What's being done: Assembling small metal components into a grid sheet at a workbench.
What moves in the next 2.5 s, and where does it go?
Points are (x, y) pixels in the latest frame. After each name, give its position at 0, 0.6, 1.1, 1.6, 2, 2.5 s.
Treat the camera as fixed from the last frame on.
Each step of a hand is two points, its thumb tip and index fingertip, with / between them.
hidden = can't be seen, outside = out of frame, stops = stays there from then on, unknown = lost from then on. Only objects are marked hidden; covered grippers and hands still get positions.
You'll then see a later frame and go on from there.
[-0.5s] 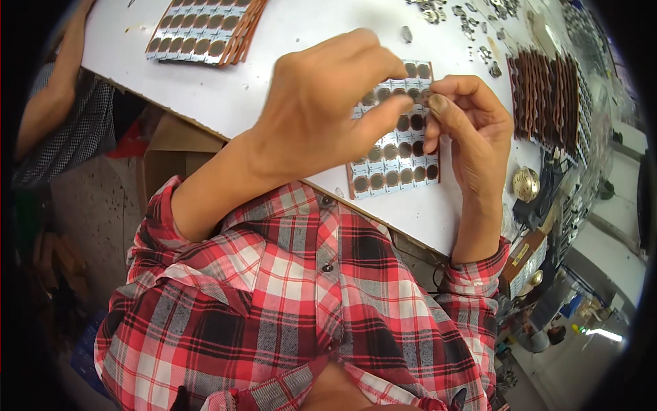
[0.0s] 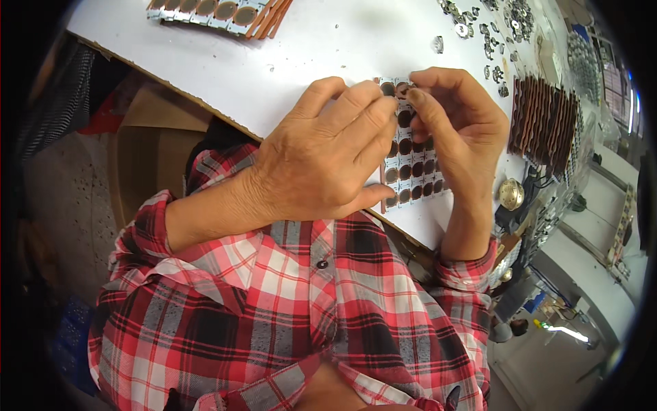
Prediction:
small round metal component: (404, 89) (384, 99) (379, 98) (381, 90) stops
small round metal component: (437, 44) (437, 44) (437, 44) (437, 44) (448, 53) (410, 88)
left hand: (374, 182)/(390, 125) (394, 199)/(383, 147) (387, 191)/(383, 145) (388, 184)/(389, 142) (381, 174)/(388, 137) (383, 171)/(386, 136)
right hand: (410, 91)/(413, 76) (396, 100)/(398, 89) (390, 104)/(385, 95) (450, 55)/(452, 43) (453, 61)/(453, 48) (426, 92)/(417, 75)

